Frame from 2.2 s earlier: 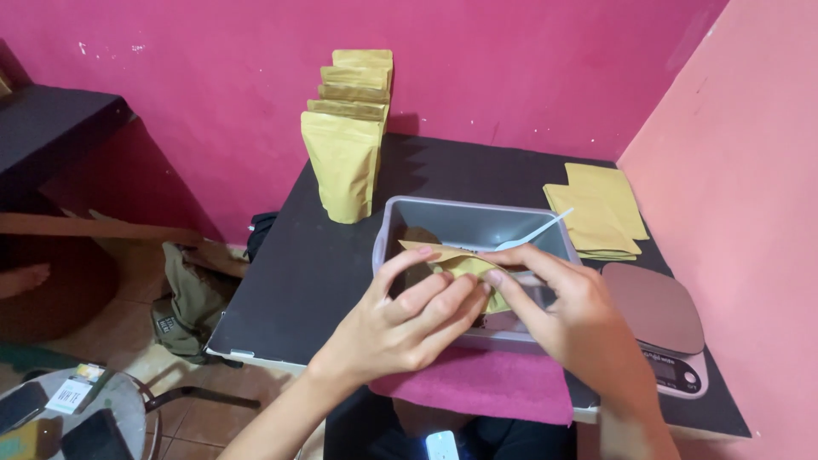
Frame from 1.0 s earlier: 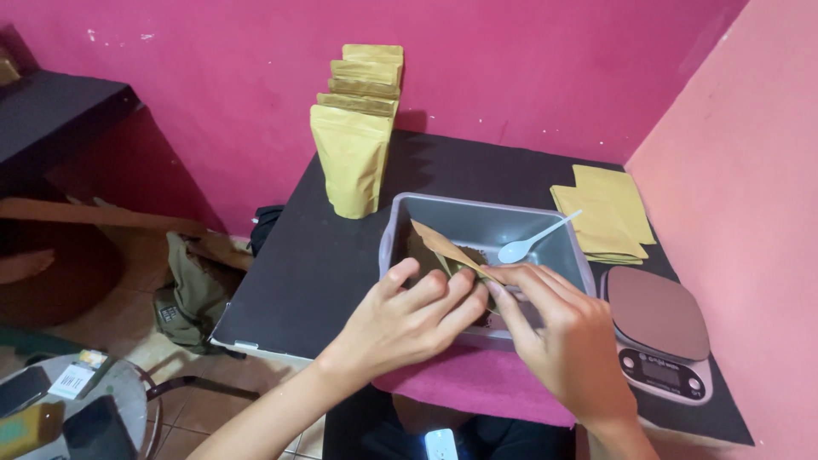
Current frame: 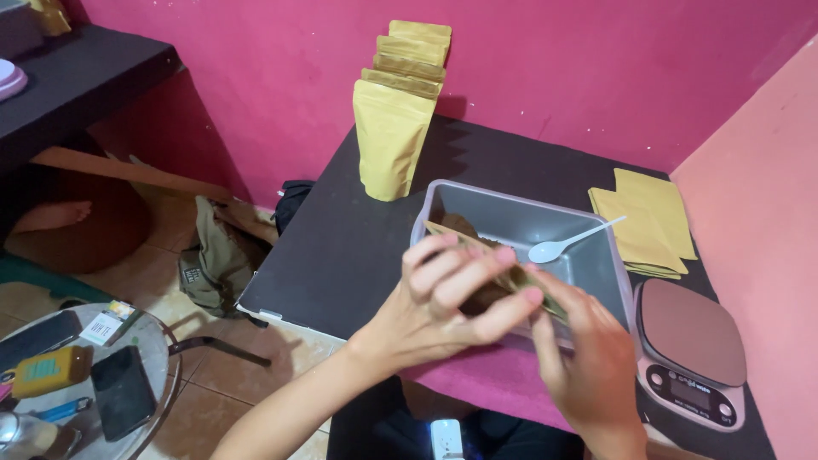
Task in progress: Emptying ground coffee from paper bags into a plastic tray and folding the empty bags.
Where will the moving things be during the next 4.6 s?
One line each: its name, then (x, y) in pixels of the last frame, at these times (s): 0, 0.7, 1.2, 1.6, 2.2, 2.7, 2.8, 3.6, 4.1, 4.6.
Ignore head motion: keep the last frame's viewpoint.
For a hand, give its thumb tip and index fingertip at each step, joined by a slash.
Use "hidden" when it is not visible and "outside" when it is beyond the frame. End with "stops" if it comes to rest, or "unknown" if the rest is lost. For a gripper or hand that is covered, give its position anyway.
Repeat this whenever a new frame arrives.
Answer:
yellow paper pouch: (504, 273) (516, 279) (492, 259) (515, 266) (540, 272) (548, 271) (543, 267) (537, 250) (520, 271) (544, 289)
left hand: (515, 287)/(526, 287) (474, 275)/(488, 268) (477, 275)/(486, 263) (484, 270)/(491, 260) (501, 320)/(527, 235) (515, 321)/(536, 261) (517, 317)/(532, 256) (526, 316)/(547, 220) (518, 324)/(553, 230) (545, 340)/(571, 244)
right hand: (539, 310)/(533, 273) (544, 313)/(548, 298) (526, 335)/(578, 292) (533, 324)/(604, 295) (596, 297)/(579, 286) (599, 300)/(608, 276) (585, 310)/(647, 248) (559, 297)/(573, 272) (542, 313)/(571, 259) (616, 333)/(665, 275)

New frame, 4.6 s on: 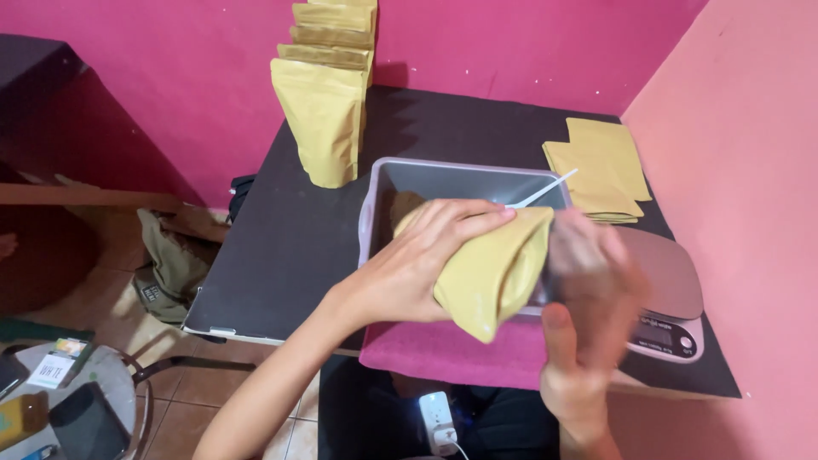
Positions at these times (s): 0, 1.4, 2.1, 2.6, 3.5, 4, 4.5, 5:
yellow paper pouch: (486, 266) (499, 252) (357, 342) (286, 402) (337, 449) (340, 453) (335, 456) (334, 459)
left hand: (495, 317)/(505, 215) (509, 264)/(513, 251) (292, 291)/(331, 267) (243, 356)/(260, 340) (339, 416)/(337, 415) (343, 410)/(332, 421) (334, 404)/(323, 421) (320, 401)/(332, 405)
right hand: (555, 306)/(600, 236) (534, 291)/(525, 271) (393, 454)/(365, 396) outside/(349, 435) (356, 414)/(365, 398) (354, 410)/(360, 402) (354, 406)/(362, 401) (364, 404)/(357, 395)

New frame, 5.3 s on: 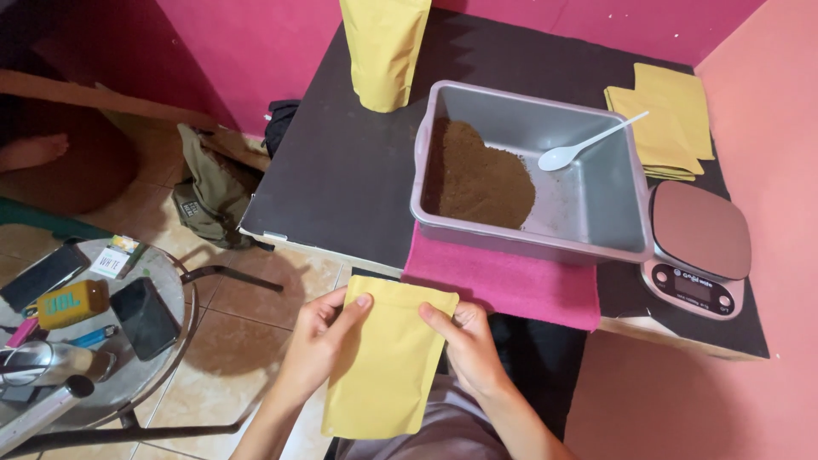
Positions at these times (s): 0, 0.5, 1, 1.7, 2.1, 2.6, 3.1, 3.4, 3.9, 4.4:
yellow paper pouch: (386, 358) (409, 324) (398, 325) (399, 343) (391, 345) (407, 340) (408, 330) (385, 324) (398, 326) (379, 324)
left hand: (370, 298)/(356, 327) (398, 368)/(390, 351) (383, 331)/(389, 298) (385, 308)/(395, 304) (386, 306)/(389, 304) (408, 348)/(398, 312) (395, 324)/(381, 340) (380, 315)/(386, 309) (381, 322)/(365, 323) (352, 296)/(356, 319)
right hand: (421, 309)/(409, 306) (441, 297)/(433, 283) (401, 345)/(396, 322) (424, 310)/(407, 303) (418, 310)/(412, 304) (438, 302)/(435, 297) (421, 312)/(414, 301) (408, 302)/(402, 284) (416, 282)/(408, 273) (411, 283)/(404, 275)

